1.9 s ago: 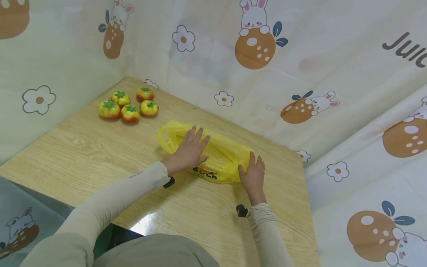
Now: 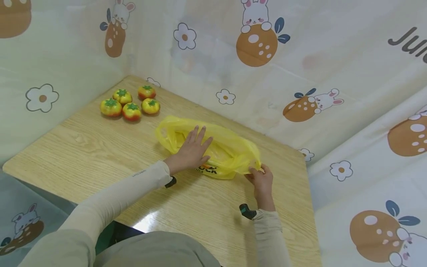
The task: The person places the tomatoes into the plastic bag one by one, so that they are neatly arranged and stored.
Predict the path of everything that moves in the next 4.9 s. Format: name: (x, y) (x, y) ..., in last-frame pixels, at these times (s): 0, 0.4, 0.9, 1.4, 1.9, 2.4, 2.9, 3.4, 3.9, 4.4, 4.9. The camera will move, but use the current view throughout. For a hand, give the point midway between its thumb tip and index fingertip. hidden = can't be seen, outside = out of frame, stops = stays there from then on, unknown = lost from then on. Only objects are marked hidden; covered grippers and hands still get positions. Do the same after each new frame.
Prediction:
right hand: (257, 164) (268, 156) (255, 155) (255, 156) (251, 162) (258, 158) (260, 156) (261, 156) stops

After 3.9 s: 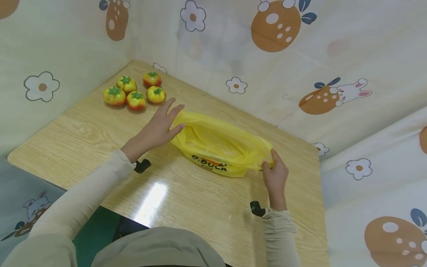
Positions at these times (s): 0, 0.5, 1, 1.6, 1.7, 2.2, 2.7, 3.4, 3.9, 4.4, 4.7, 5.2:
yellow plastic bag: (219, 145) (220, 144) (219, 145) (220, 146) (219, 147) (217, 150) (214, 148) (215, 138) (221, 125) (221, 123) stops
yellow-red tomato: (115, 96) (115, 96) (115, 96) (117, 96) (116, 97) (117, 103) (126, 106) (199, 121) (205, 109) (206, 107) (209, 108) (211, 108)
left hand: (192, 117) (159, 105) (134, 95) (130, 94) (132, 96) (132, 102) (139, 105) (211, 123) (216, 109) (217, 108) (220, 108) (222, 108)
right hand: (275, 154) (277, 154) (275, 155) (275, 159) (276, 159) (276, 161) (271, 157) (266, 148) (269, 138) (268, 139) (266, 138) (261, 138)

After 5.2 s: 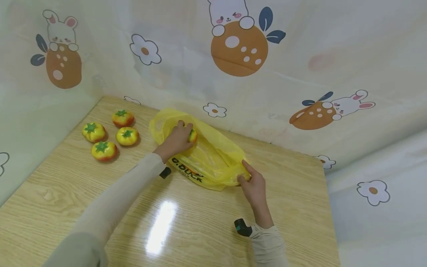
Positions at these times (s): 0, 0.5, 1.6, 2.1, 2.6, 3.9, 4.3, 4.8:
yellow plastic bag: (199, 151) (197, 151) (198, 155) (198, 155) (198, 156) (193, 154) (192, 154) (189, 154)
yellow-red tomato: (189, 136) (189, 135) (179, 139) stops
left hand: (201, 134) (201, 134) (177, 153) (126, 145) (121, 147) stops
right hand: (247, 167) (243, 169) (249, 166) (250, 165) (249, 167) (241, 170) (239, 172) (236, 168)

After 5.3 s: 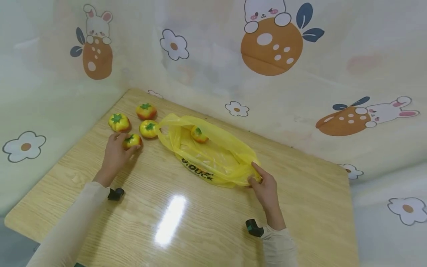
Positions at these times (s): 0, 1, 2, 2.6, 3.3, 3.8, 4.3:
yellow-red tomato: (132, 142) (148, 134) (185, 146) (201, 144) (210, 143) (217, 140) (220, 142)
left hand: (144, 142) (160, 135) (197, 146) (214, 145) (223, 145) (229, 143) (231, 145)
right hand: (256, 169) (258, 169) (260, 170) (258, 171) (257, 171) (252, 175) (248, 176)

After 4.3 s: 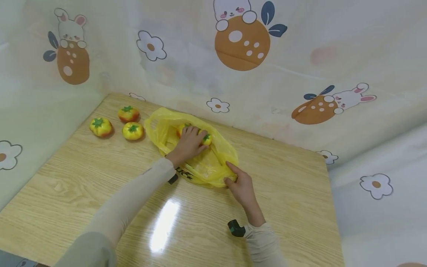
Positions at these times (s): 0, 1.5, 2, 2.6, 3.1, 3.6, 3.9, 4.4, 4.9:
left hand: (214, 141) (202, 142) (179, 142) (149, 133) (140, 131) (144, 128) stops
right hand: (232, 169) (231, 170) (237, 168) (237, 167) (237, 167) (238, 166) (235, 168) (239, 164) (241, 164)

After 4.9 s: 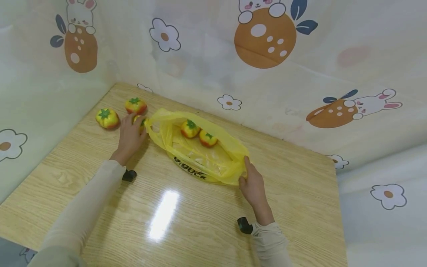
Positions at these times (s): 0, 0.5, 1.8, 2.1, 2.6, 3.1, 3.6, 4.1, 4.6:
yellow-red tomato: (139, 124) (140, 124) (142, 126) (141, 127) (137, 128) (140, 121) (156, 124) (190, 141) (206, 146)
left hand: (154, 124) (154, 125) (157, 127) (157, 128) (151, 127) (154, 120) (168, 123) (202, 142) (218, 146)

